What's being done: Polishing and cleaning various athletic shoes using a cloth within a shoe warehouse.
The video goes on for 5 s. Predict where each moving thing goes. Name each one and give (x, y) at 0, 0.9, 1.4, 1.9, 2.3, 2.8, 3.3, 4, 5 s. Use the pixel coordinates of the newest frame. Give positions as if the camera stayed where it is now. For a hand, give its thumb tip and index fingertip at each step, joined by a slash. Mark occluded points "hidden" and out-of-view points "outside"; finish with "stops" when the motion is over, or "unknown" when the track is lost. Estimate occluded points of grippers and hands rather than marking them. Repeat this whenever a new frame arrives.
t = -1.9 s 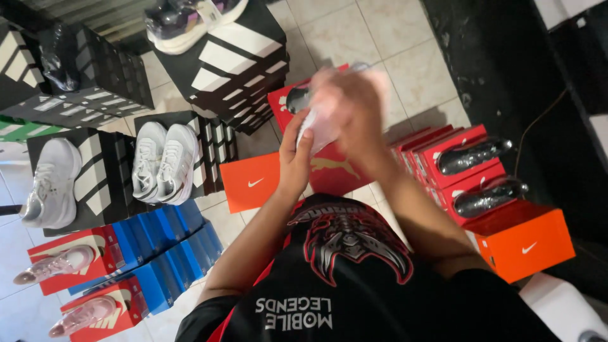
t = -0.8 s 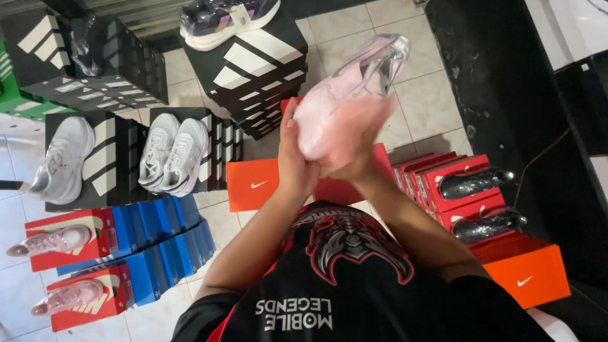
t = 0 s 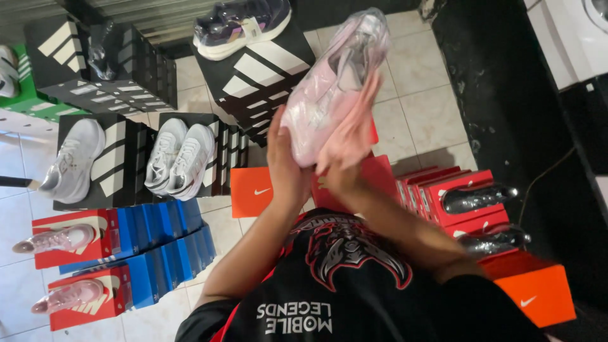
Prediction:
pink plastic-wrapped shoe: (334, 87) (341, 58) (330, 110) (327, 80) (319, 85) (304, 143) (281, 103) (280, 91) hidden
pink cloth: (351, 133) (329, 103) (369, 71) (338, 145) (297, 154) (356, 127) (319, 100) (324, 145) (315, 214)
orange Nike shoebox: (257, 191) (257, 191) (257, 191) (257, 191) (257, 191) (257, 191) (257, 191) (257, 191) (277, 195)
left hand: (283, 131)/(281, 110) (306, 133)/(316, 122) (298, 157)/(304, 126) (291, 140)/(290, 111) (291, 134)/(291, 108) (274, 134)/(291, 132) (257, 99)/(258, 99) (242, 110)/(242, 106) (259, 203)/(249, 205)
right hand: (352, 131)/(385, 71) (320, 138)/(317, 98) (365, 89)/(375, 47) (325, 160)/(324, 159) (298, 171)/(291, 138) (354, 109)/(347, 111) (317, 87)/(314, 88) (328, 130)/(325, 133) (306, 201)/(312, 198)

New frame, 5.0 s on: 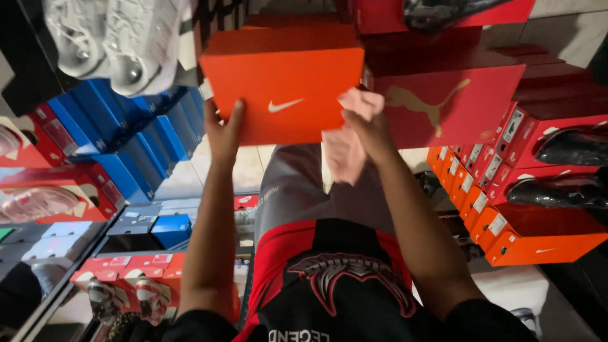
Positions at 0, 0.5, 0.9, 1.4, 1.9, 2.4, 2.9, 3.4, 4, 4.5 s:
pink cloth: (350, 138) (469, 143) (460, 87) (473, 52) (433, 59) (377, 56) (394, 50) (449, 74) (439, 49) (496, 30)
orange Nike shoebox: (283, 90) (423, 100) (426, 99) (423, 98) (416, 105) (413, 109) (404, 105) (413, 97) (408, 89) (409, 88)
left hand: (248, 100)/(230, 96) (365, 102)/(344, 93) (365, 104)/(347, 78) (364, 106)/(344, 82) (359, 105)/(339, 85) (360, 104)/(340, 84) (355, 101)/(336, 85) (356, 96)/(346, 75) stops
right hand: (339, 112)/(349, 102) (473, 118)/(479, 114) (446, 114)/(457, 83) (462, 58)/(469, 36) (424, 81)/(415, 54) (374, 70)/(369, 46) (388, 71)/(364, 34) (430, 108)/(434, 76) (411, 79)/(423, 50) (466, 61)/(495, 21)

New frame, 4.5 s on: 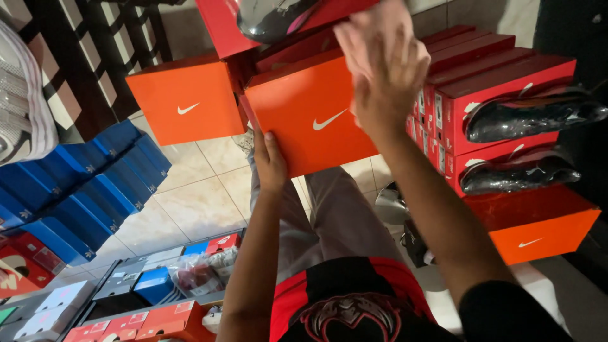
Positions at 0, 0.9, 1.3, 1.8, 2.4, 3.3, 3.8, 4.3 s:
pink cloth: (378, 48) (404, 129) (312, 168) (299, 183) (273, 167) (265, 165) (304, 38) outside
orange Nike shoebox: (318, 116) (325, 113) (323, 105) (331, 118) (344, 127) (338, 115) (367, 90) (385, 58)
left hand: (266, 134)/(260, 116) (277, 132)/(252, 116) (279, 134)/(257, 118) (286, 141)/(258, 119) (277, 190)/(271, 159) (260, 158)/(269, 148) (363, 45)/(350, 5) outside
right hand: (361, 81)/(374, 39) (392, 136)/(400, 130) (301, 163)/(299, 172) (295, 187)/(287, 192) (320, 186)/(304, 166) (369, 134)/(376, 114) (448, 56)/(451, 39) (486, 39)/(470, 13)

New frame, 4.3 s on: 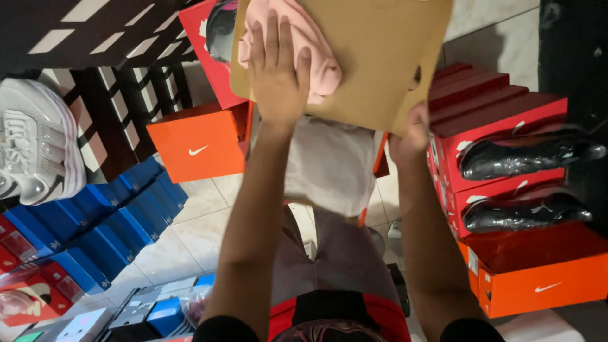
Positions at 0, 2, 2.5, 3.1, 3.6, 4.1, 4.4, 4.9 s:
pink cloth: (296, 48) (316, 59) (330, 69) (383, 156) (249, 257) (250, 265) (346, 264) (409, 279)
orange Nike shoebox: (328, 123) (324, 112) (329, 112) (339, 121) (336, 228) (342, 259) (451, 254) (477, 245)
left hand: (312, 50)/(287, 18) (336, 70)/(317, 47) (335, 82)/(341, 53) (377, 181)/(388, 175) (249, 240)/(257, 221) (261, 233)/(259, 235) (344, 252)/(349, 244) (421, 255)/(417, 253)
right hand: (426, 106)/(413, 79) (421, 80)/(403, 59) (427, 60)/(401, 50) (427, 96)/(433, 82) (390, 195)/(401, 171) (351, 201)/(355, 177) (459, 223)/(464, 204) (484, 215)/(488, 206)

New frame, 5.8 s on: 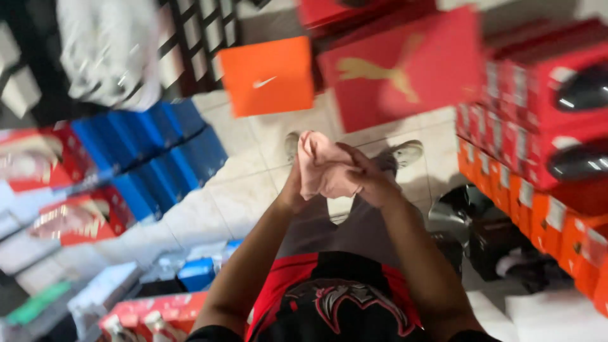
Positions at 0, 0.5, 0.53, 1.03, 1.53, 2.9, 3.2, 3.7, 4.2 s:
pink cloth: (325, 166) (311, 98) (310, 99) (307, 134) (464, 139) (381, 62) (458, 35) (482, 22) (380, 58)
orange Nike shoebox: (266, 79) (287, 68) (290, 71) (254, 85) (418, 90) (444, 73) (419, 84) (424, 81) (430, 82)
left hand: (324, 157)/(330, 136) (276, 91)/(255, 86) (274, 88)/(255, 85) (226, 107)/(206, 106) (367, 121)/(338, 118) (381, 103)/(357, 86) (373, 90)/(336, 75) (369, 89)/(338, 73) (372, 90)/(353, 79)
right hand: (350, 173)/(341, 143) (313, 93)/(321, 82) (302, 88)/(306, 87) (334, 125)/(336, 96) (501, 127)/(497, 85) (354, 64)/(373, 7) (415, 50)/(450, 22) (437, 40)/(464, 13) (358, 72)/(360, 41)

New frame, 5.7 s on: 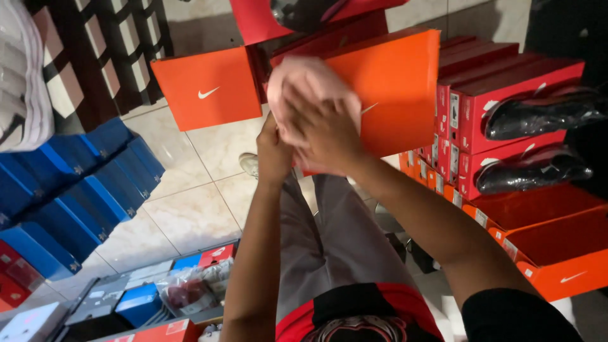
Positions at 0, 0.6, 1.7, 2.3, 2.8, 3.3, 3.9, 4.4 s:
pink cloth: (312, 97) (342, 119) (409, 117) (407, 129) (341, 153) (334, 146) (358, 173) (273, 129)
orange Nike shoebox: (366, 105) (353, 94) (346, 104) (348, 104) (357, 96) (350, 93) (363, 89) (357, 88)
left hand: (284, 124)/(285, 106) (280, 113)/(267, 94) (304, 106)/(272, 105) (306, 107)/(272, 101) (314, 101)/(280, 95) (311, 105)/(274, 101) (324, 165)/(297, 126) (287, 139)/(267, 116)
right hand: (294, 142)/(281, 106) (317, 162)/(319, 123) (400, 97)/(410, 85) (409, 102)/(421, 77) (339, 148)/(327, 144) (358, 157)/(353, 149) (370, 183)/(349, 168) (369, 88)/(384, 49)

